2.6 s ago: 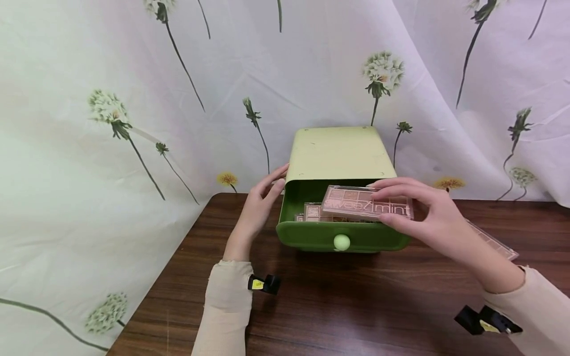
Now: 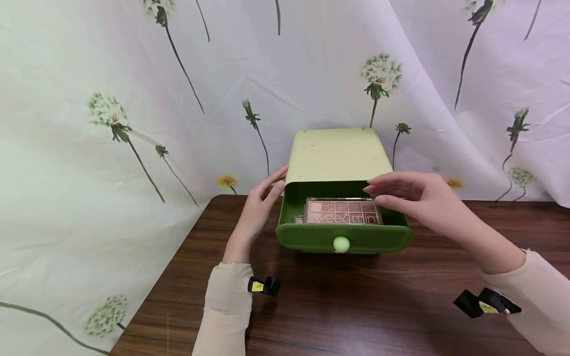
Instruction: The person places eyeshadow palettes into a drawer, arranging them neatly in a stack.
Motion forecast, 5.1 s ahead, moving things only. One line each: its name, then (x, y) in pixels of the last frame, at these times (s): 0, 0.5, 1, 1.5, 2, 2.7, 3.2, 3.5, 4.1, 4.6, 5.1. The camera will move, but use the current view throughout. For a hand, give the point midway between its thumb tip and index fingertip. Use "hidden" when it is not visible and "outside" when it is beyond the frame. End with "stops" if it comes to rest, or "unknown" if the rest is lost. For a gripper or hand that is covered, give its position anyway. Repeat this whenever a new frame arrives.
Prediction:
right hand: (361, 193) (409, 197) (444, 209) (462, 217) (469, 220) (473, 227) (470, 233) (469, 235) (464, 237) (468, 240) (473, 232)

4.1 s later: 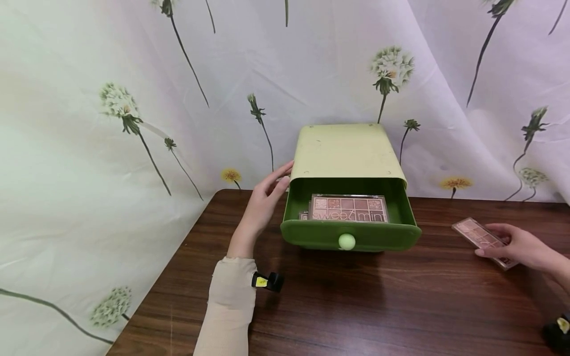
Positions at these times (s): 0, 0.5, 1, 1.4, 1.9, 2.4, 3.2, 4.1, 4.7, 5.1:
pink eyeshadow palette: (487, 243) (488, 245) (491, 236) (492, 235) (488, 233) (489, 225) (465, 214) (411, 202) (377, 204) (363, 203)
right hand: (471, 237) (475, 240) (481, 232) (481, 232) (472, 229) (471, 220) (451, 217) (400, 210) (361, 202) (347, 204)

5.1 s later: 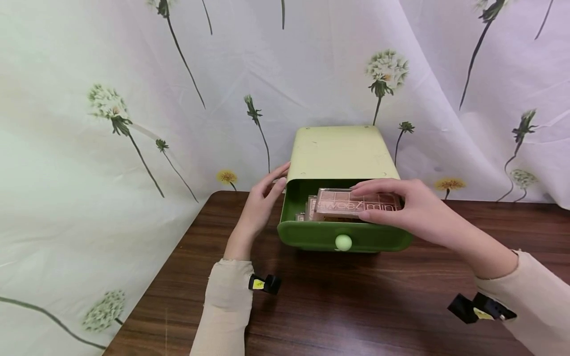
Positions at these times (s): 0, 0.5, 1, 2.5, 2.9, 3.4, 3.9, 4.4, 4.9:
green drawer with round knob: (346, 224) (346, 224) (346, 224) (346, 224) (346, 224) (346, 225) (346, 222) (347, 211) (347, 203)
right hand: (343, 205) (340, 210) (341, 202) (345, 255) (336, 250) (332, 248) (333, 244) (333, 230) (333, 217)

